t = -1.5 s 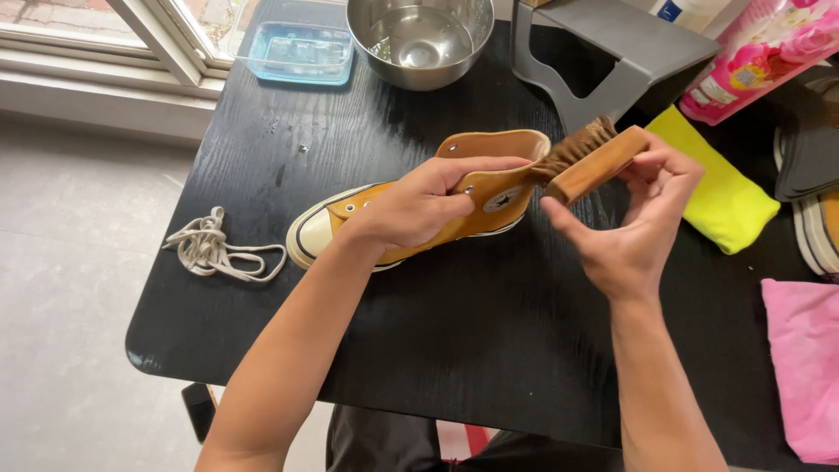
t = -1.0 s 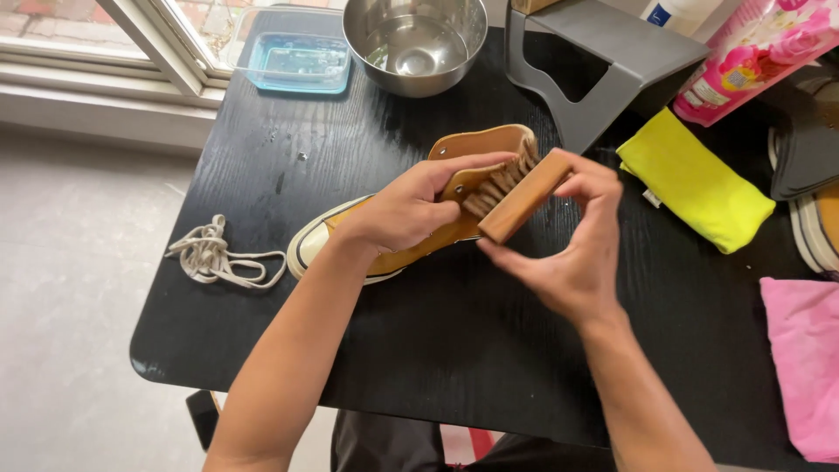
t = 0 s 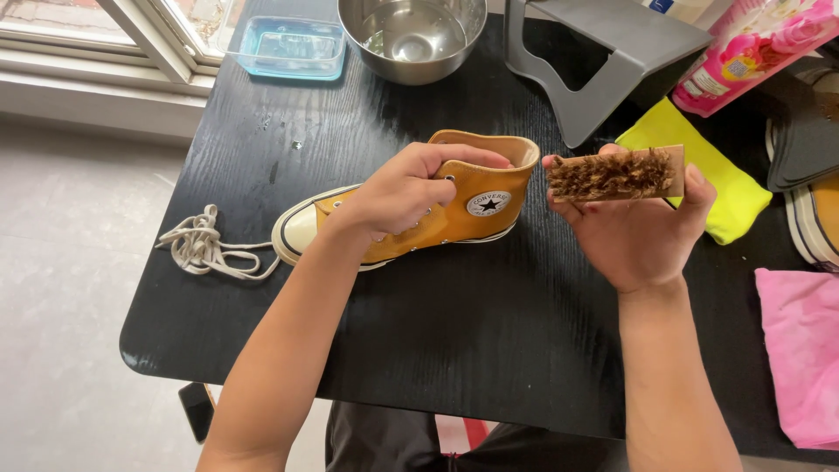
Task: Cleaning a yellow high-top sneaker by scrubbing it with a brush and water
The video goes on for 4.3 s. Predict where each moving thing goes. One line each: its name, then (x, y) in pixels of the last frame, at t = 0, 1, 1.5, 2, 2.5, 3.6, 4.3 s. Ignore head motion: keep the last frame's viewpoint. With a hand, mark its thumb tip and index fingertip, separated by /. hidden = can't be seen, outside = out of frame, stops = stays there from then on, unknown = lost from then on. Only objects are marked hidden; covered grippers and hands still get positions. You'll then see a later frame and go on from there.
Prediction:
yellow high-top sneaker: (422, 226) (409, 207) (415, 208) (418, 216) (420, 224) (394, 203) (426, 206)
wooden brush with brown bristles: (616, 174) (592, 172) (639, 162) (613, 156) (593, 153) outside (298, 18)
left hand: (439, 198)/(507, 170) (462, 214)/(550, 166) (456, 206)/(517, 144) (453, 189)/(488, 170) (452, 188)/(478, 180) (478, 189)/(478, 192) (498, 195)/(481, 215)
right hand: (688, 169)/(608, 159) (581, 226)/(645, 162) (705, 188)/(630, 140) (656, 181)/(623, 141) (582, 181)/(635, 152) (221, 4)/outside (288, 53)/outside

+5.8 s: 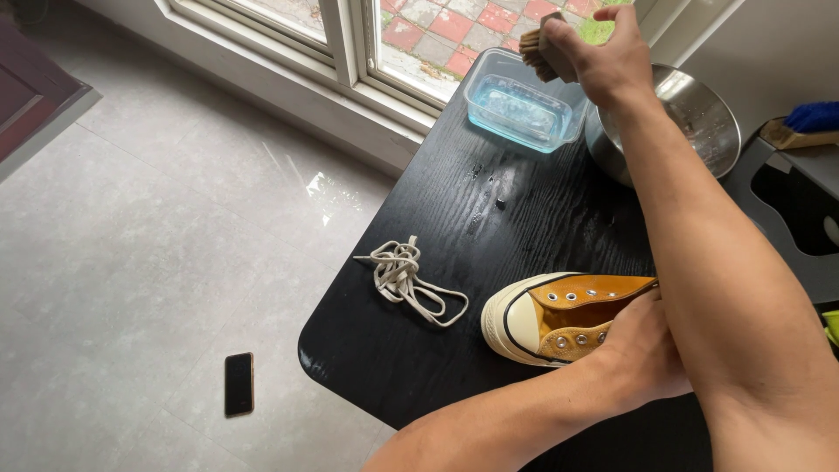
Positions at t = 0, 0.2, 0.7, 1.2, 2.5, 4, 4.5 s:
yellow high-top sneaker: (607, 312) (608, 313) (611, 312) (612, 312) (613, 317) (657, 363) (699, 353)
wooden brush with brown bristles: (548, 52) (558, 39) (583, 21) (587, 16) (577, 38) (732, 340) outside
left hand: (705, 336)/(689, 353) (704, 339)/(686, 358) (717, 342)/(696, 354) (713, 342)/(693, 351) (722, 339)/(710, 349) outside (812, 365)/(825, 353)
right hand: (550, 23)/(594, 20) (570, 4)/(602, 19) outside/(621, 4) outside (551, 36)/(594, 21) (727, 401)/(750, 316) outside

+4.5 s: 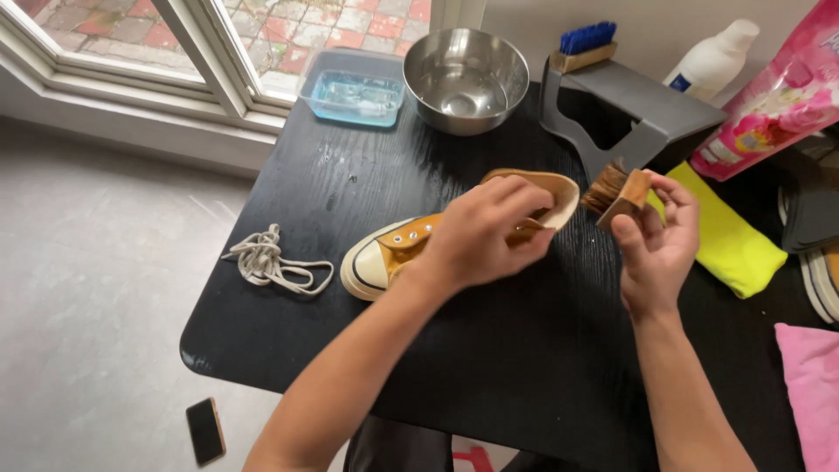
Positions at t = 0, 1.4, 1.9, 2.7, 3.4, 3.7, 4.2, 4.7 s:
yellow high-top sneaker: (446, 239) (474, 247) (476, 246) (471, 246) (475, 246) (475, 248) (465, 235) (472, 240)
wooden brush with brown bristles: (619, 194) (565, 214) (606, 190) (574, 212) (570, 215) (587, 199) (636, 189) (589, 204)
left hand: (547, 226)/(545, 213) (522, 198)/(549, 191) (525, 202)/(552, 196) (525, 199)/(550, 185) (531, 203)/(557, 189) (529, 199)/(555, 187) (496, 181)/(518, 189) (510, 185)/(537, 191)
right hand: (623, 220)/(656, 183) (520, 268)/(613, 184) (560, 236)/(658, 165) (530, 263)/(630, 179) (538, 260)/(610, 180) (552, 239)/(632, 172) (591, 227)/(684, 166) (544, 246)/(642, 182)

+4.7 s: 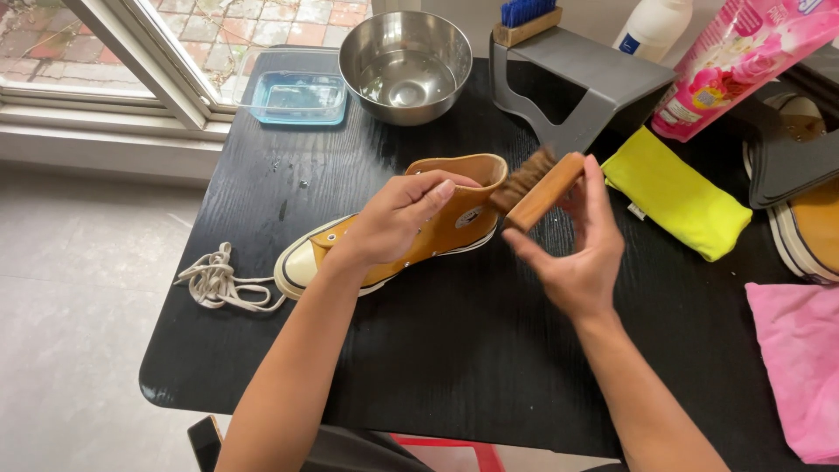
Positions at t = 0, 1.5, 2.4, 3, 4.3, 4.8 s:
yellow high-top sneaker: (417, 241) (412, 229) (411, 227) stops
wooden brush with brown bristles: (537, 189) (505, 209) (546, 183) (535, 200) (522, 213) (538, 191)
left hand: (450, 179)/(480, 182) (436, 235)/(492, 180) (435, 215)/(494, 190) (430, 221)/(494, 190) (457, 225)/(496, 192) (458, 221)/(497, 185)
right hand: (497, 237)/(589, 160) (468, 263)/(554, 171) (520, 229)/(596, 153) (512, 258)/(573, 149) (500, 274)/(555, 160) (514, 243)/(582, 154)

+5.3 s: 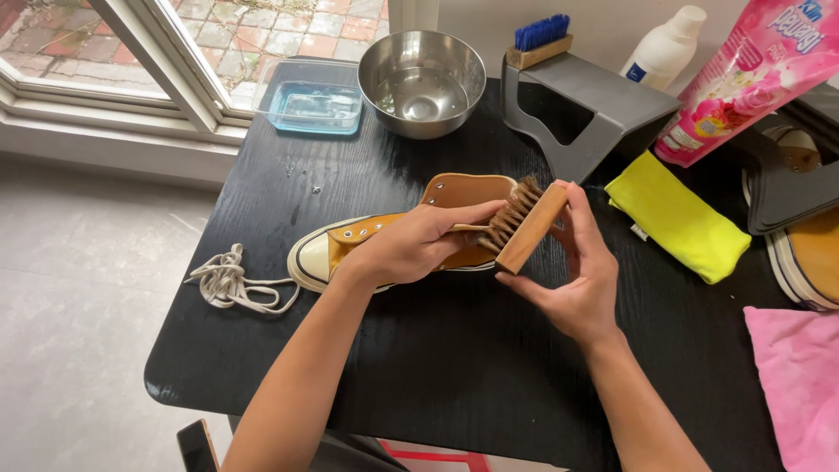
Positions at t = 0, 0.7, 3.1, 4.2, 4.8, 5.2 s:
wooden brush with brown bristles: (524, 223) (514, 230) (604, 440) (544, 209) (537, 213) (534, 234)
left hand: (467, 237)/(505, 202) (455, 244)/(505, 199) (448, 235)/(507, 200) (460, 244)/(509, 197) (454, 242)/(502, 198) (461, 243)/(512, 196)
right hand: (490, 280)/(574, 183) (478, 282)/(566, 196) outside/(641, 413) (522, 258)/(576, 236) (513, 261)/(567, 244) (510, 283)/(564, 275)

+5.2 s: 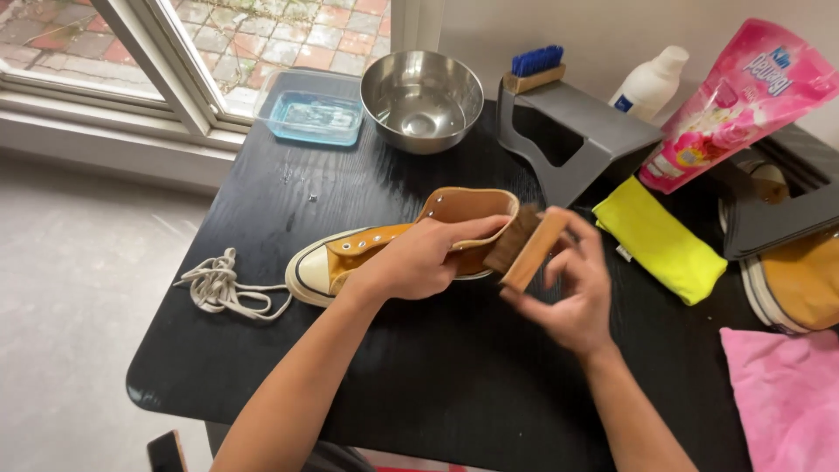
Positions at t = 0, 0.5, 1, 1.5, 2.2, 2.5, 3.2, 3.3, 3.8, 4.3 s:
yellow high-top sneaker: (413, 246) (415, 244) (413, 244) (419, 244) (417, 247) (418, 247) (424, 258) (421, 260) (430, 248) (430, 252)
wooden brush with brown bristles: (528, 248) (514, 249) (533, 233) (506, 250) (536, 231) (537, 230) (543, 234) (546, 230) (536, 233) (517, 245)
left hand: (458, 254)/(509, 210) (454, 258)/(507, 211) (450, 259)/(507, 207) (452, 261)/(511, 202) (450, 261)/(503, 189) (447, 265)/(499, 193) (459, 248)/(483, 236) (457, 241)/(466, 248) (490, 237)/(487, 239) (476, 234)/(488, 234)
right hand: (504, 294)/(557, 288) (487, 294)/(541, 291) (503, 273)/(555, 280) (471, 293)/(533, 296) (505, 266)/(561, 278) (506, 272)/(560, 278) (513, 273)/(572, 273) (518, 264)/(571, 268) (504, 265)/(560, 263) (497, 281)/(543, 271)

